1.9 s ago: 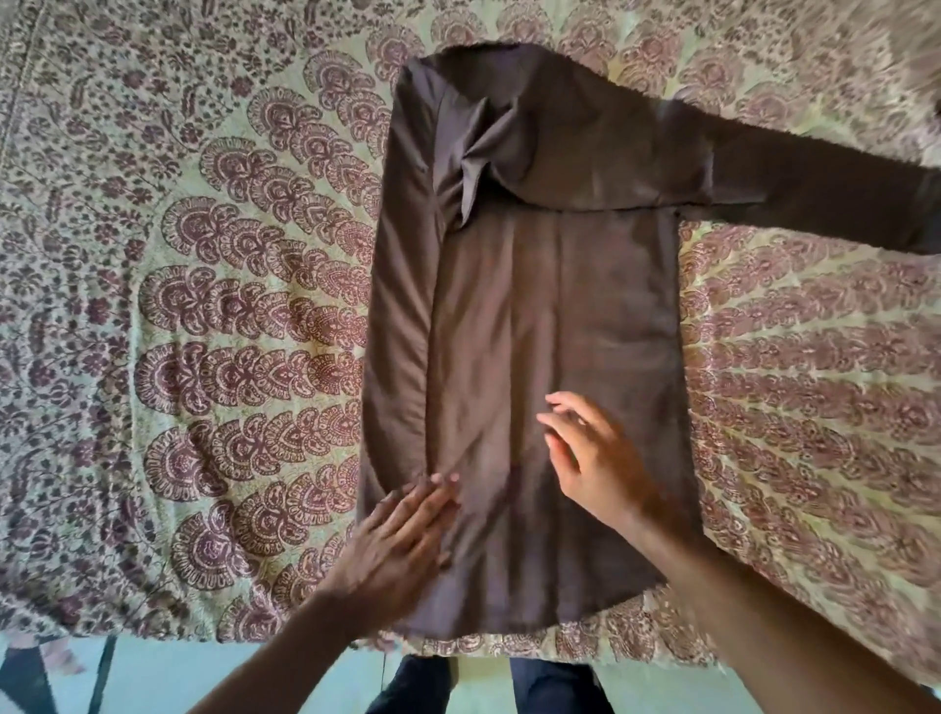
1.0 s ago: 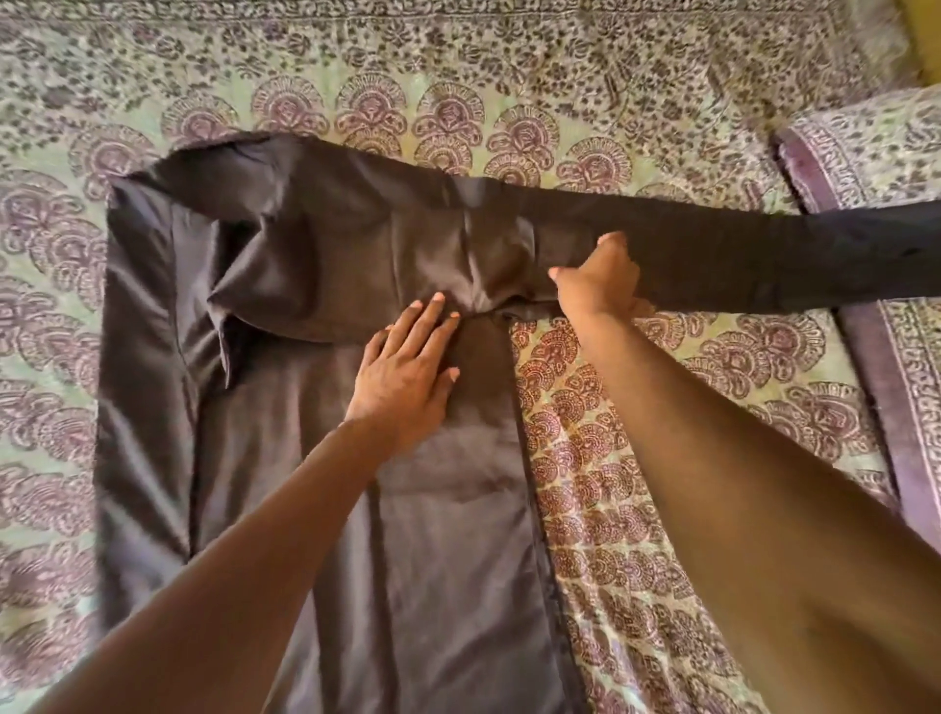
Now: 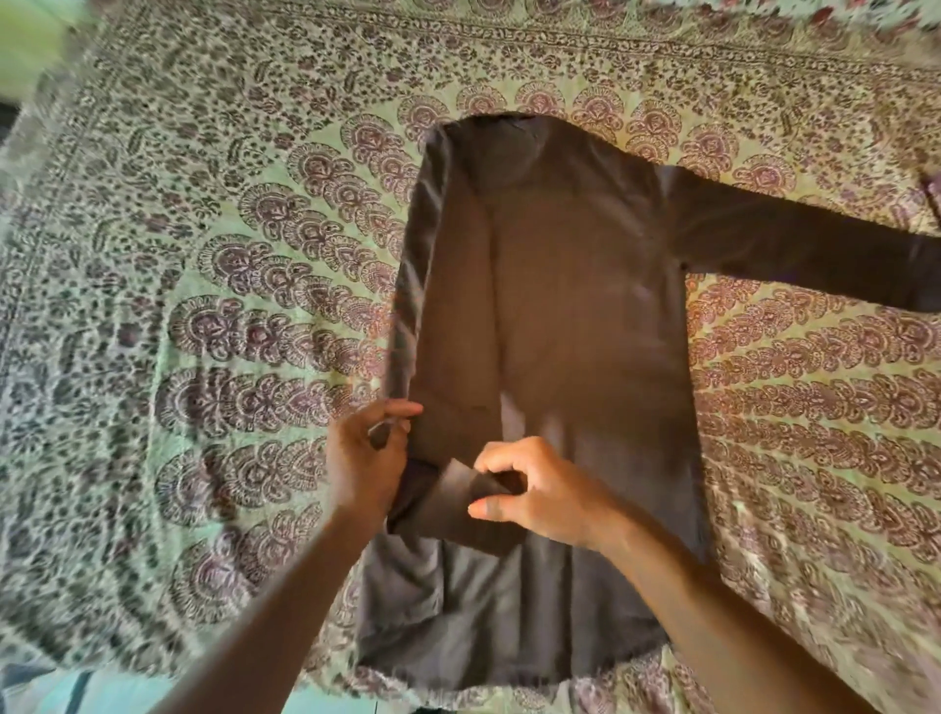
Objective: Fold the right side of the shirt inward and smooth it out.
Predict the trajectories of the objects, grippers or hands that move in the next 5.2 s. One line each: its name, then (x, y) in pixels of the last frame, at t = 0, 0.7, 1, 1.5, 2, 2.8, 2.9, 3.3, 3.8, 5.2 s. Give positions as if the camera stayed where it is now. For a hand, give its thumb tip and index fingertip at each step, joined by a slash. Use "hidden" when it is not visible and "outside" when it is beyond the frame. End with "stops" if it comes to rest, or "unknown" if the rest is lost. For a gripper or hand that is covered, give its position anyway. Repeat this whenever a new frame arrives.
dark brown long-sleeved shirt: (541, 375) (535, 375) (531, 371) (540, 344) (546, 341) (542, 348) (541, 345) (547, 332) (544, 327) (538, 342)
left hand: (402, 427)/(423, 408) (399, 504)/(404, 437) (397, 518)/(409, 452) (421, 471)/(425, 360) (410, 459)/(426, 363) (442, 235)/(438, 202) (437, 215)/(438, 199) (440, 198)/(446, 167) (447, 199)/(452, 172) (429, 492)/(431, 421)
right hand: (467, 509)/(481, 507) (430, 635)/(434, 597) (430, 558)/(451, 553) (505, 335)/(495, 355) (518, 312)/(531, 286) (506, 288)/(517, 290) (514, 295)/(522, 297) (536, 295)/(539, 297) (535, 295)/(542, 290) (468, 318)/(463, 274)

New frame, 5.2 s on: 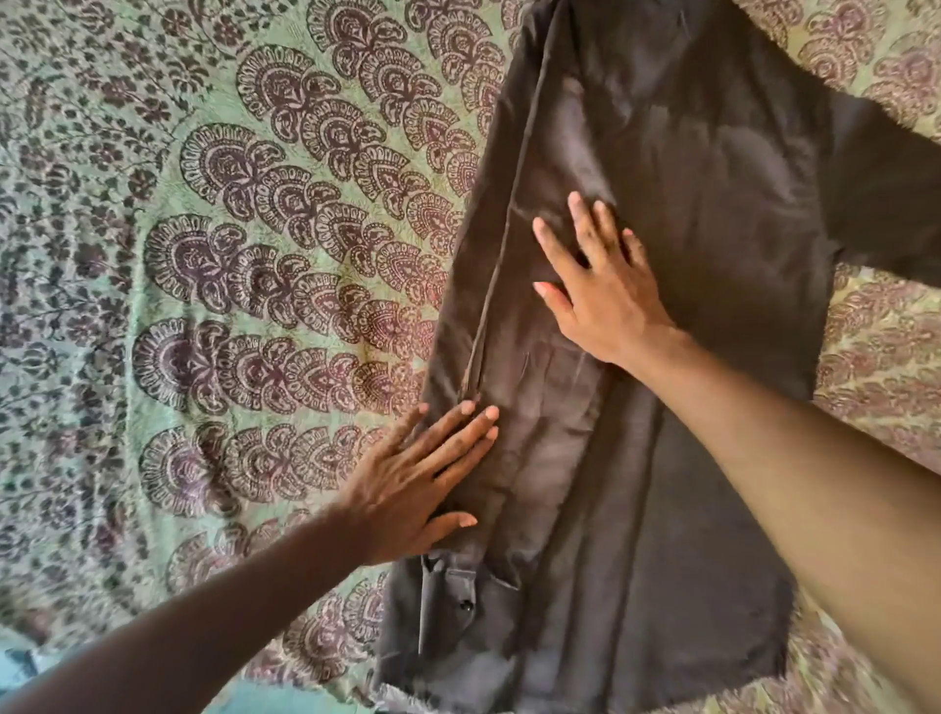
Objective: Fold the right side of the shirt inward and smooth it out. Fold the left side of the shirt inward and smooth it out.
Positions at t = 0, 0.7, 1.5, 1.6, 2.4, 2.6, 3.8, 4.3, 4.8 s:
dark brown long-sleeved shirt: (625, 317) (625, 317) (625, 317) (625, 317) (837, 294) (854, 299) (645, 321) (615, 308) (618, 316)
left hand: (474, 510)/(483, 424) (476, 627)/(469, 479) (762, 380)/(751, 327) (824, 368)/(820, 312) outside outside (363, 83)/(360, 49) (354, 139)/(272, 72) (618, 183)/(599, 135)
right hand: (543, 291)/(545, 227) (502, 606)/(498, 503) (838, 384)/(840, 364) (931, 373)/(931, 353) outside outside (764, 170)/(765, 173) (637, 169)/(641, 189) (699, 287)/(732, 274)

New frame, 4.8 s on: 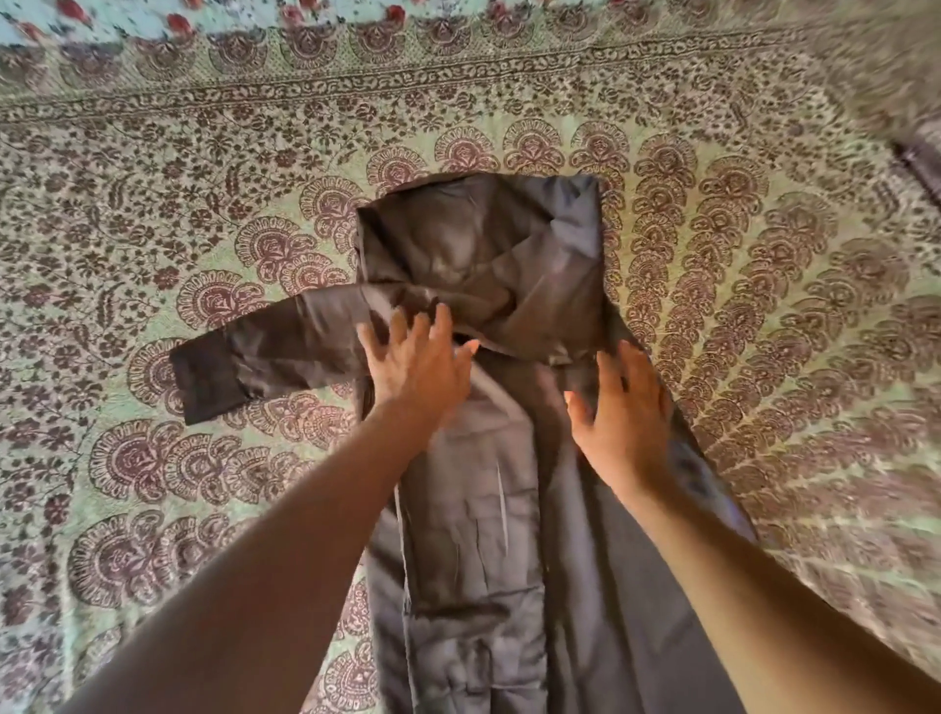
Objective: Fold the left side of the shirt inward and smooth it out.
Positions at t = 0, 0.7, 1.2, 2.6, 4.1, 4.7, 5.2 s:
dark brown long-sleeved shirt: (522, 442) (519, 440) (510, 447) (501, 464) (468, 461) (468, 461) (482, 461)
left hand: (467, 343)/(439, 309) (590, 253)/(572, 218) (621, 353)/(614, 322) outside/(668, 711) outside/(682, 572) (647, 430)/(610, 386) (639, 426)/(605, 380)
right hand: (572, 396)/(599, 368) (675, 477)/(677, 451) (631, 509)/(618, 479) (720, 649)/(642, 621) (636, 460)/(606, 389) (629, 336)/(599, 325) (552, 229)/(553, 221)

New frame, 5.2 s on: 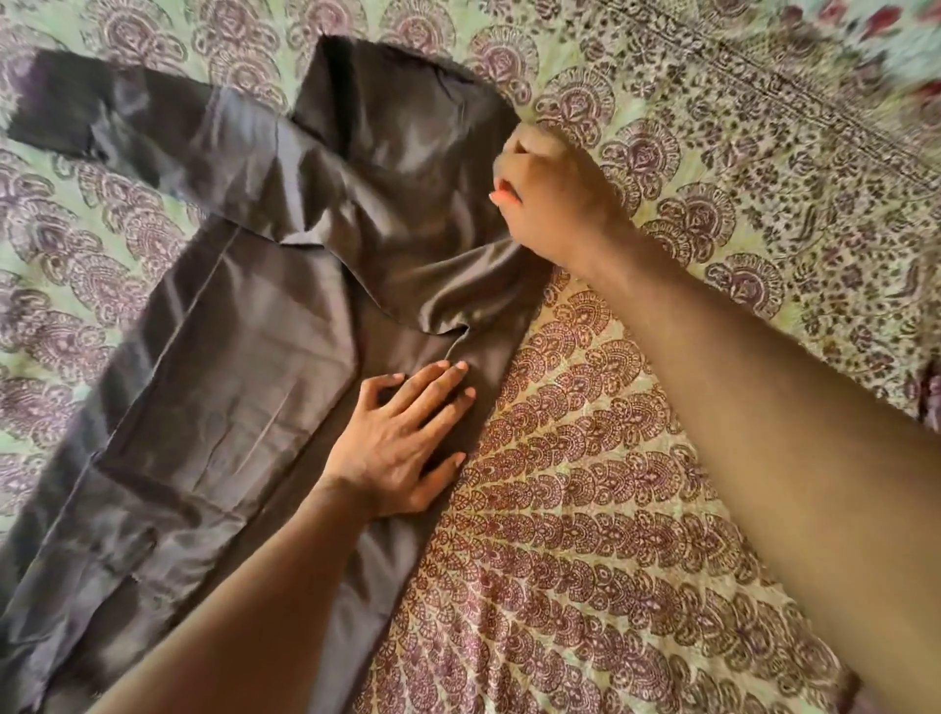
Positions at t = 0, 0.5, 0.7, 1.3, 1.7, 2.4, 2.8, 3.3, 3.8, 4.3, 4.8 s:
left hand: (458, 451)/(463, 386) (456, 451)/(460, 389) (455, 451)/(459, 390) (456, 451)/(461, 390) (454, 449)/(458, 389) (453, 457)/(461, 392) (337, 669)/(357, 590) (289, 695)/(330, 635) outside (253, 676)/(292, 614) (220, 243)/(230, 198)
right hand: (501, 194)/(512, 188) (521, 182)/(504, 171) (508, 230)/(496, 182) (512, 220)/(542, 169) (481, 349)/(502, 282) (487, 351)/(506, 298) (412, 513)/(435, 450) outside outside/(325, 671) (361, 696)/(393, 643) (342, 328)/(374, 301)

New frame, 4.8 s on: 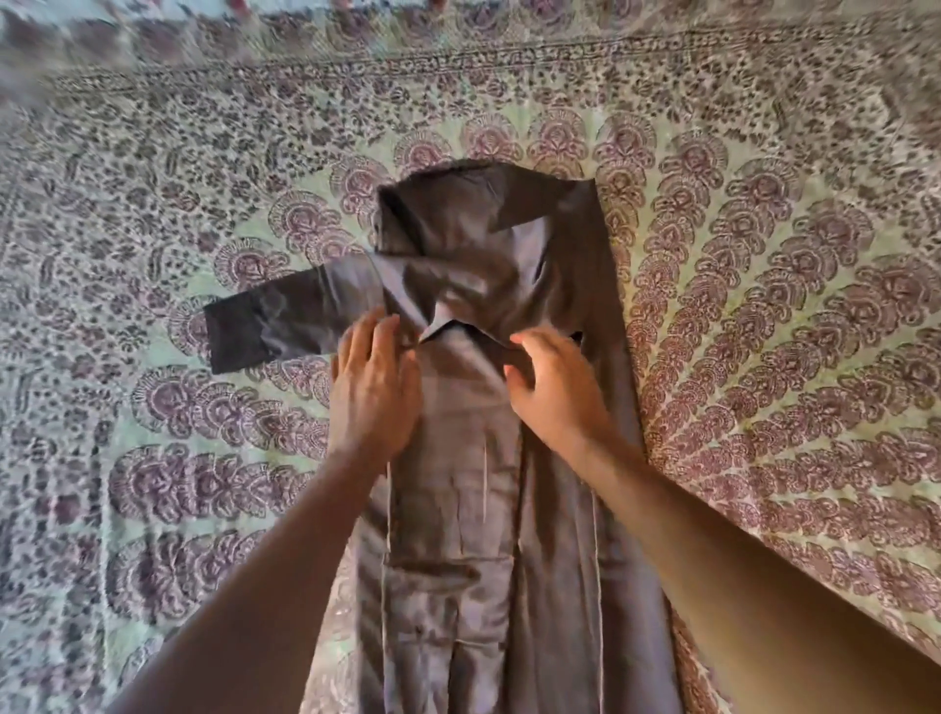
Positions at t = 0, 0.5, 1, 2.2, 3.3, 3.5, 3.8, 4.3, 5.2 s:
dark brown long-sleeved shirt: (503, 442) (510, 437) (498, 440) (497, 450) (492, 436) (492, 445) (491, 429) (492, 418) (488, 419)
left hand: (406, 357)/(392, 326) (285, 338)/(268, 281) (418, 388)/(427, 347) (566, 619)/(548, 609) (519, 568)/(505, 571) (527, 430)/(494, 419) (508, 394)/(504, 395) (519, 388)/(497, 357) (514, 391)/(496, 359)
right hand: (511, 371)/(517, 343) (461, 335)/(480, 319) (490, 305)/(492, 325) (617, 635)/(628, 612) (617, 531)/(634, 528) (618, 464)/(631, 454) (590, 428)/(600, 425) (572, 226)/(609, 195) (545, 168)/(576, 169)

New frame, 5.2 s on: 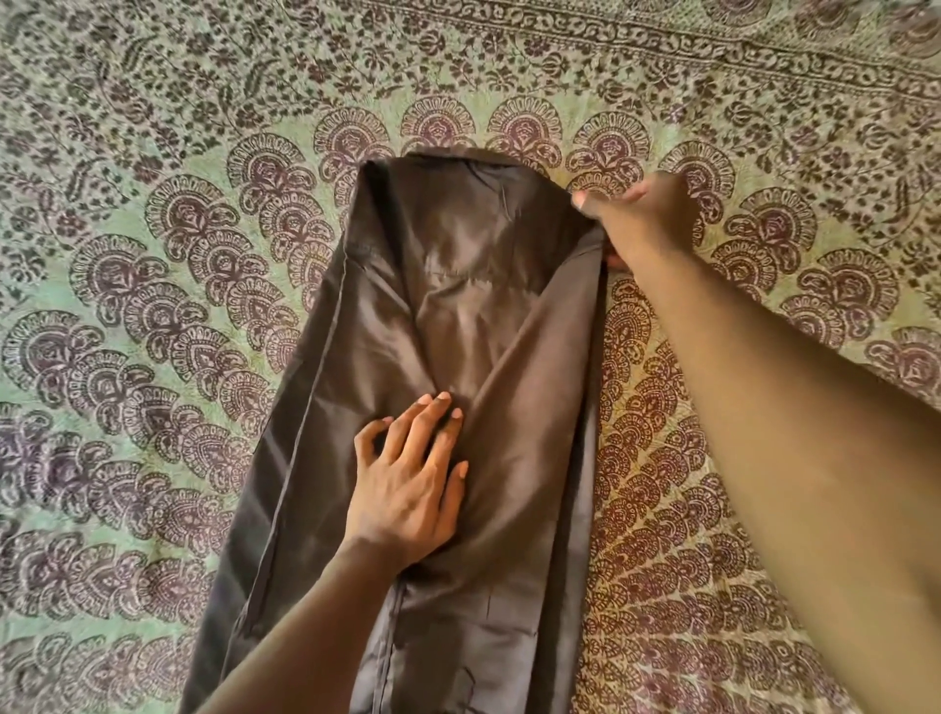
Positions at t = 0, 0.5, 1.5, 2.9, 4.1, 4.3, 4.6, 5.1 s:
dark brown long-sleeved shirt: (426, 471) (427, 464) (427, 464) (427, 464) (432, 481) (431, 486) (428, 489) (425, 493)
left hand: (456, 461)/(449, 413) (453, 460)/(448, 412) (452, 462)/(447, 414) (435, 647)/(453, 571) outside outside outside outside
right hand: (577, 190)/(619, 201) (609, 279)/(608, 273) (545, 294)/(585, 231) (493, 631)/(511, 561) outside outside outside outside

